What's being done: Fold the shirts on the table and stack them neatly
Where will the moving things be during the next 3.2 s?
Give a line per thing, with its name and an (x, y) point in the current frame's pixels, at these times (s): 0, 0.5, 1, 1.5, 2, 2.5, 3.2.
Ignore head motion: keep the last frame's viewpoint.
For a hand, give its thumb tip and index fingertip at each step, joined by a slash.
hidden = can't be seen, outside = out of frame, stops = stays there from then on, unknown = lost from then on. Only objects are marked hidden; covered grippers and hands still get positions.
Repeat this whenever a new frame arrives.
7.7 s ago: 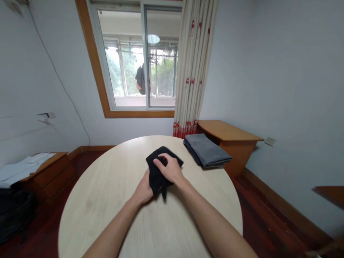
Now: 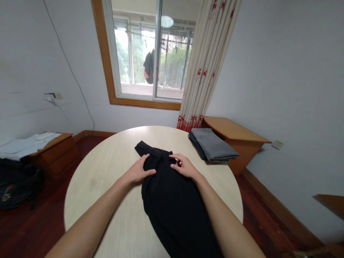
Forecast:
black garment: (171, 197) (170, 198) (164, 169) (160, 182) (158, 168) (156, 172) (130, 157)
left hand: (155, 171)/(151, 155) (149, 162)/(147, 164) (131, 148)/(125, 143) (143, 163)/(143, 164) (124, 143)/(125, 143) (155, 174)/(152, 151) (104, 137)/(99, 136)
right hand: (171, 165)/(169, 157) (171, 164)/(170, 163) (188, 151)/(188, 148) (168, 176)/(166, 174) (183, 150)/(185, 148) (161, 174)/(161, 159) (186, 144)/(186, 136)

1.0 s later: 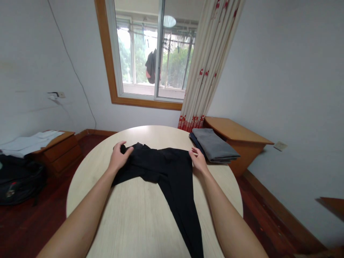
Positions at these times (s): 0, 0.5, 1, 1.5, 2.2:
black garment: (164, 168) (160, 181) (158, 167) (156, 171) (131, 155)
left hand: (132, 147)/(126, 142) (144, 162)/(144, 163) (126, 142)/(126, 142) (155, 173)/(152, 151) (106, 136)/(101, 135)
right hand: (189, 151)/(189, 148) (168, 175)/(166, 173) (184, 150)/(185, 148) (161, 173)/(162, 158) (186, 144)/(186, 136)

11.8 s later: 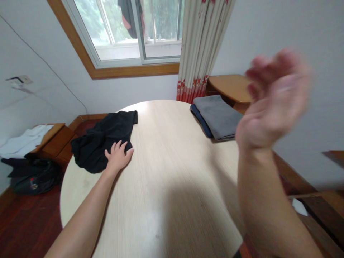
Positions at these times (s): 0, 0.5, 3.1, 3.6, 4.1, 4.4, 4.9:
gray garment: (218, 115) (222, 117) (163, 151) (162, 152) (160, 151) (163, 153) (163, 155)
left hand: (131, 149)/(126, 143) (130, 149)/(126, 144) (143, 149)/(137, 155) (143, 149)/(139, 154) (143, 149)/(139, 155) (147, 157)/(145, 151) (155, 168)/(155, 154)
right hand: (233, 107)/(225, 95) (212, 133)/(220, 123) unknown

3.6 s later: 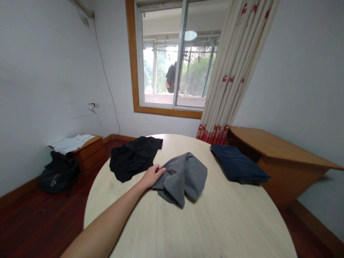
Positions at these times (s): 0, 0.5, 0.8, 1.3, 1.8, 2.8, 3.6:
gray garment: (182, 177) (181, 175) (182, 177) (183, 179) (167, 175) (166, 191) (171, 174)
left hand: (166, 168)/(161, 173) (166, 168)/(161, 173) (169, 176)/(166, 171) (174, 189)/(175, 176) (143, 151)/(146, 150) (160, 160)/(156, 166) (134, 147)/(130, 139)

